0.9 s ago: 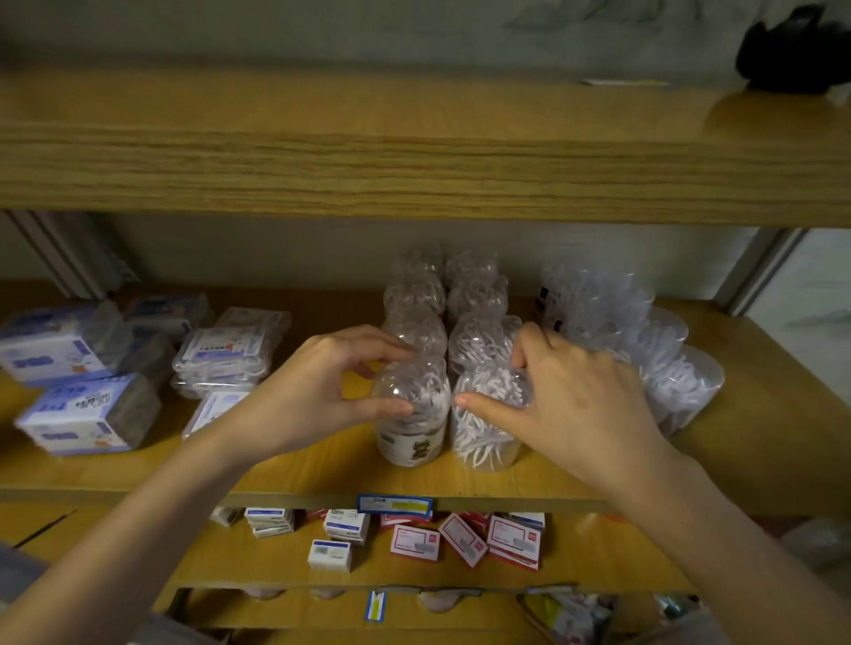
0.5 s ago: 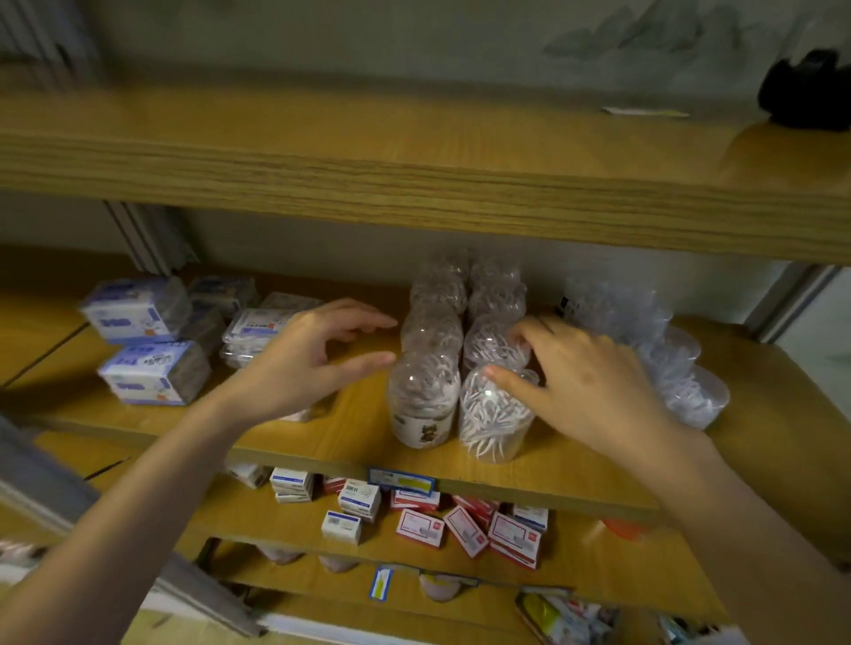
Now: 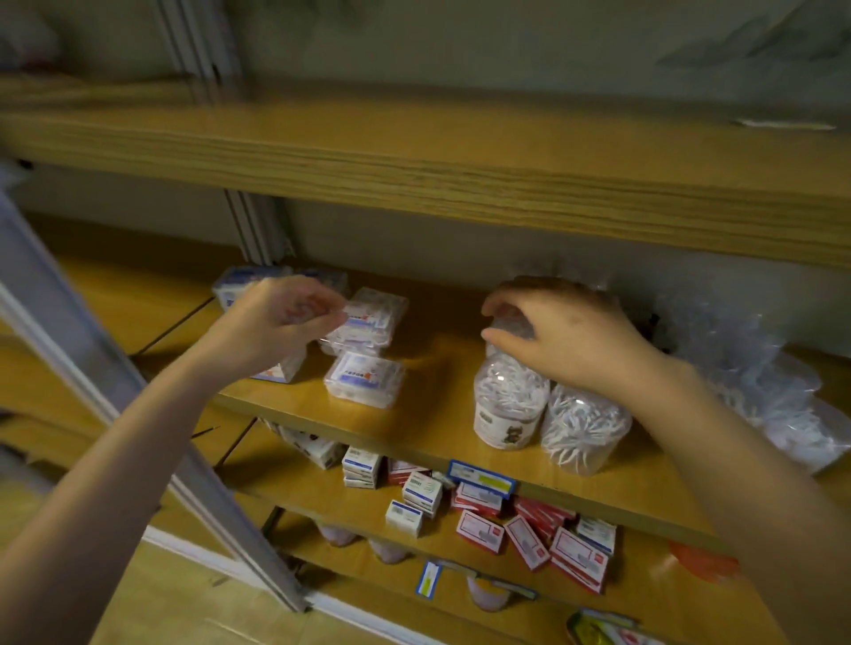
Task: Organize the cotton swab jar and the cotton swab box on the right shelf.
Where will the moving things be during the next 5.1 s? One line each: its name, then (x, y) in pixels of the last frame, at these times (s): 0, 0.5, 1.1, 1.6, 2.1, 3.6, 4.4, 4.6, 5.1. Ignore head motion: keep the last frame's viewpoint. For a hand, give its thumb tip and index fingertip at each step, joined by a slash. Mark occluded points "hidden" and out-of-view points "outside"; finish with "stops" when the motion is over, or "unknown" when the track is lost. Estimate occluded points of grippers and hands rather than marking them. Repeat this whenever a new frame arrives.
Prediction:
flat clear swab box: (364, 319) (364, 319) (397, 293) (444, 277) (425, 282) (384, 270) stops
flat clear swab box: (348, 346) (348, 346) (348, 346) (348, 346) (348, 346) (400, 324) (409, 344) stops
flat clear swab box: (364, 378) (364, 378) (364, 378) (364, 378) (364, 378) (364, 293) (293, 272) (228, 262) (228, 262)
flat clear swab box: (380, 301) (380, 301) (373, 302) (395, 302) (418, 303) hidden hidden hidden hidden
left hand: (344, 318)/(352, 303) (338, 276)/(343, 266) (349, 309)/(372, 285) unknown
right hand: (476, 324)/(473, 301) (369, 329)/(379, 287) (399, 315)/(419, 268) (438, 301)/(462, 274) (438, 304)/(451, 268) (411, 336)/(425, 300) (380, 314)/(397, 277) (342, 285)/(355, 263) (319, 298)/(326, 264)

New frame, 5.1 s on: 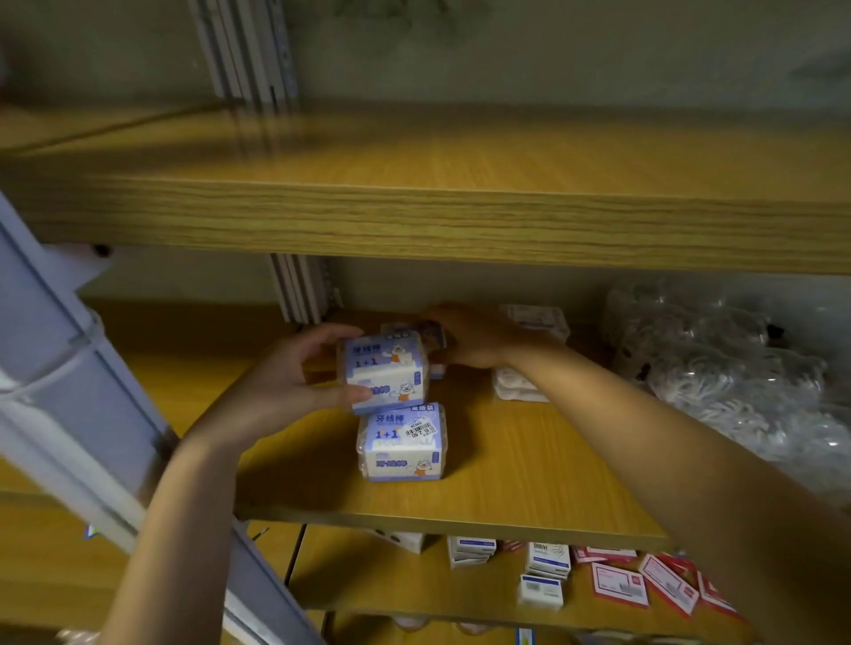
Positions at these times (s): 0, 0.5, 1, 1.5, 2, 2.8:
blue and white swab pack: (383, 371) (391, 323) (413, 333) (421, 340) (419, 328) (419, 328)
blue and white swab pack: (402, 443) (402, 443) (402, 443) (402, 443) (404, 440) (418, 411)
blue and white swab pack: (403, 386) (403, 386) (403, 386) (403, 386) (403, 376) (424, 360)
blue and white swab pack: (420, 340) (439, 327) (436, 310) (435, 302) stops
left hand: (377, 394)/(371, 329) (384, 336)/(371, 292) (400, 344)/(406, 302) (402, 341)/(395, 305) (381, 439)/(377, 384) (407, 427)/(394, 377)
right hand: (426, 359)/(416, 316) (442, 333)/(446, 308) (461, 302)/(454, 289) (439, 338)/(428, 326) (392, 384)/(391, 347) (425, 365)/(430, 344)

